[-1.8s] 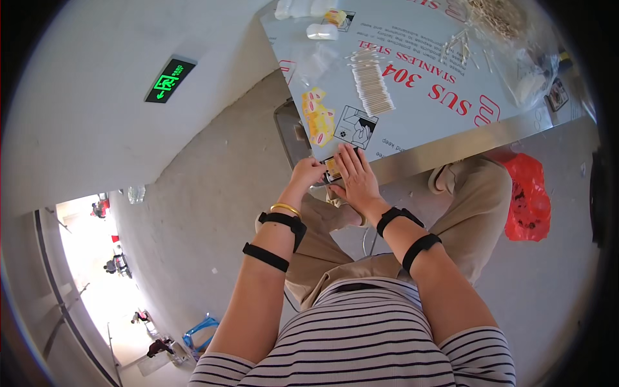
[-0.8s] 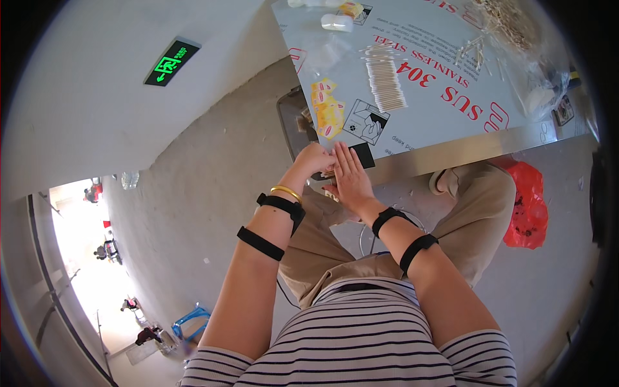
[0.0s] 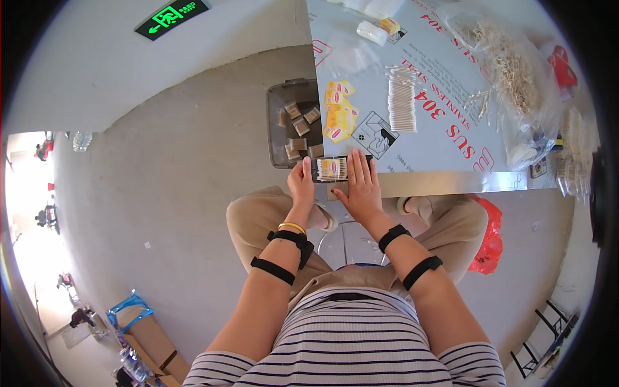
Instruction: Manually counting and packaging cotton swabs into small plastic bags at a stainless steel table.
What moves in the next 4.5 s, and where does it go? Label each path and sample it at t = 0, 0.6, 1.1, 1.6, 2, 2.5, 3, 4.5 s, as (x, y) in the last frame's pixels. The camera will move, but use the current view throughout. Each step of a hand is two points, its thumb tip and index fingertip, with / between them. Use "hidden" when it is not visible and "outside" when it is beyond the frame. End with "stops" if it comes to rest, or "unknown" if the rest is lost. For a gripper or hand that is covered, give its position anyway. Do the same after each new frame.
small plastic swab bag with yellow label: (330, 169) (332, 170) (330, 169) (325, 166) (323, 166) (323, 166) (322, 167) (318, 172)
left hand: (305, 157)/(312, 169) (311, 158)/(320, 167) (327, 161)/(326, 166) (305, 166)/(297, 164) (314, 170)/(298, 165) (319, 172)/(300, 167) (325, 165)/(304, 148) (393, 147)/(390, 122)

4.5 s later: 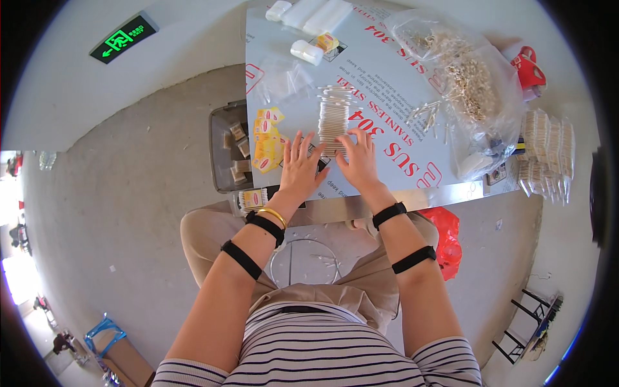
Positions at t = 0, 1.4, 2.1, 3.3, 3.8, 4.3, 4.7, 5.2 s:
bunch of cotton swabs: (333, 144) (333, 150) (329, 155) (329, 155) (309, 170) (288, 185) (272, 197) (272, 197)
left hand: (326, 169)/(322, 144) (331, 160)/(325, 137) (321, 164)/(311, 136) (248, 175)/(232, 155) (238, 189)/(240, 192) (237, 187)/(249, 188) (235, 188)/(248, 194) (239, 188)/(243, 200)
right hand: (338, 154)/(338, 141) (343, 147)/(342, 137) (327, 171)/(341, 140) (316, 173)/(333, 142) unknown

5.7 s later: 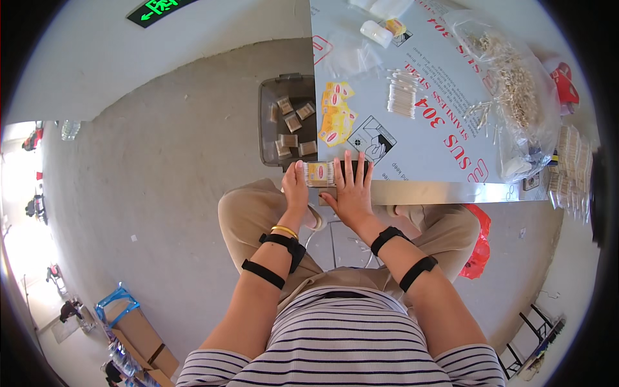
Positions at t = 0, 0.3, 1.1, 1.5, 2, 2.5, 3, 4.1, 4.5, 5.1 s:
left hand: (298, 160)/(301, 170) (297, 160)/(300, 170) (295, 162)/(279, 153) (372, 179)/(362, 158) (371, 182)/(357, 153) (370, 180)/(356, 151) (366, 169)/(358, 152) stops
right hand: (322, 196)/(337, 158) (327, 190)/(338, 157) (339, 187)/(343, 159) (387, 143)/(399, 112) (385, 135)/(396, 109) (390, 121)/(396, 107) (393, 118)/(397, 106) (396, 111)/(399, 99) stops

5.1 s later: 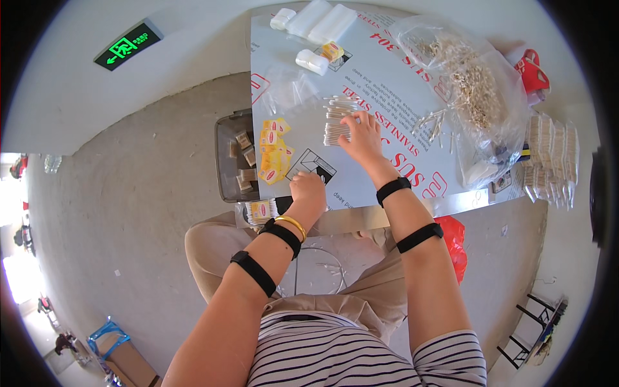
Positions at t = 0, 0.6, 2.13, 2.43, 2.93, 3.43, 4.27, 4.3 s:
bunch of cotton swabs: (337, 134) (334, 133) (334, 145) (330, 156) (333, 161) (337, 167) stops
left hand: (317, 201)/(308, 184) (316, 197)/(307, 184) (322, 165)/(315, 145) (317, 185)/(306, 161) (337, 178)/(327, 146) (336, 189)/(326, 156) stops
right hand: (342, 137)/(343, 124) (330, 147)/(340, 121) (331, 170)/(342, 138) (329, 183)/(339, 149) (330, 187)/(336, 154) (357, 187)/(371, 157) (342, 195)/(343, 169) (342, 195)/(343, 169)

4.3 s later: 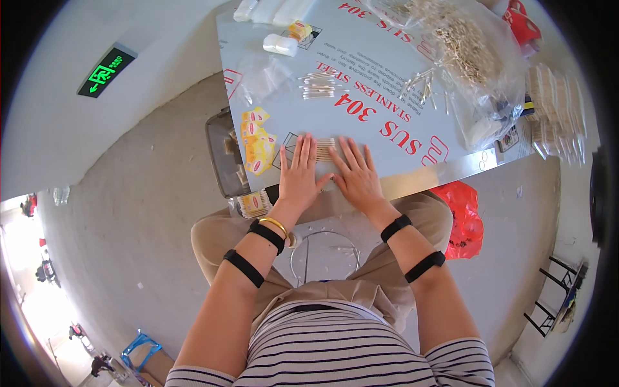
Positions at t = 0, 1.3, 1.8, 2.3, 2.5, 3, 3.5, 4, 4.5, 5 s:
left hand: (330, 174)/(313, 139) (311, 177)/(288, 147) (325, 173)/(299, 142) unknown
right hand: (336, 175)/(332, 147) (332, 174)/(338, 140) (319, 175)/(322, 142) unknown

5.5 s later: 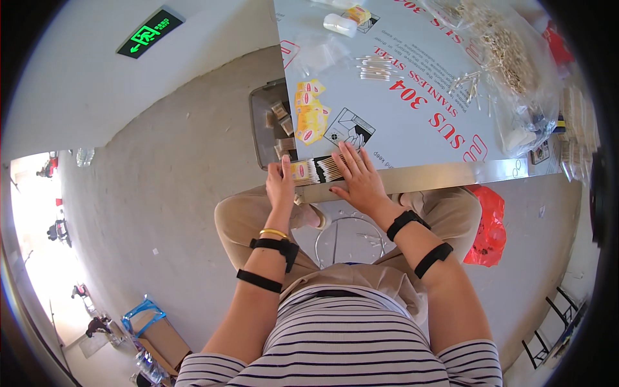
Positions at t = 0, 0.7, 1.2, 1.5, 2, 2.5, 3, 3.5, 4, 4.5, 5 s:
left hand: (288, 158)/(281, 166) (281, 156)/(295, 167) (278, 158)/(287, 168) (276, 163)/(288, 174) (284, 162)/(289, 169) (279, 159)/(294, 167) (287, 165)/(291, 172) (280, 165)/(289, 174) (362, 136)/(359, 118) (370, 134)/(363, 106) (369, 135)/(362, 108)
right hand: (331, 190)/(335, 153) (316, 192)/(321, 155) (323, 188)/(336, 151) (322, 190)/(331, 153) (312, 191)/(319, 155) (327, 190)/(333, 157) (313, 200)/(326, 165) (331, 194)/(334, 165) (384, 140)/(389, 119) (381, 103)/(378, 81) (384, 94)/(385, 79)

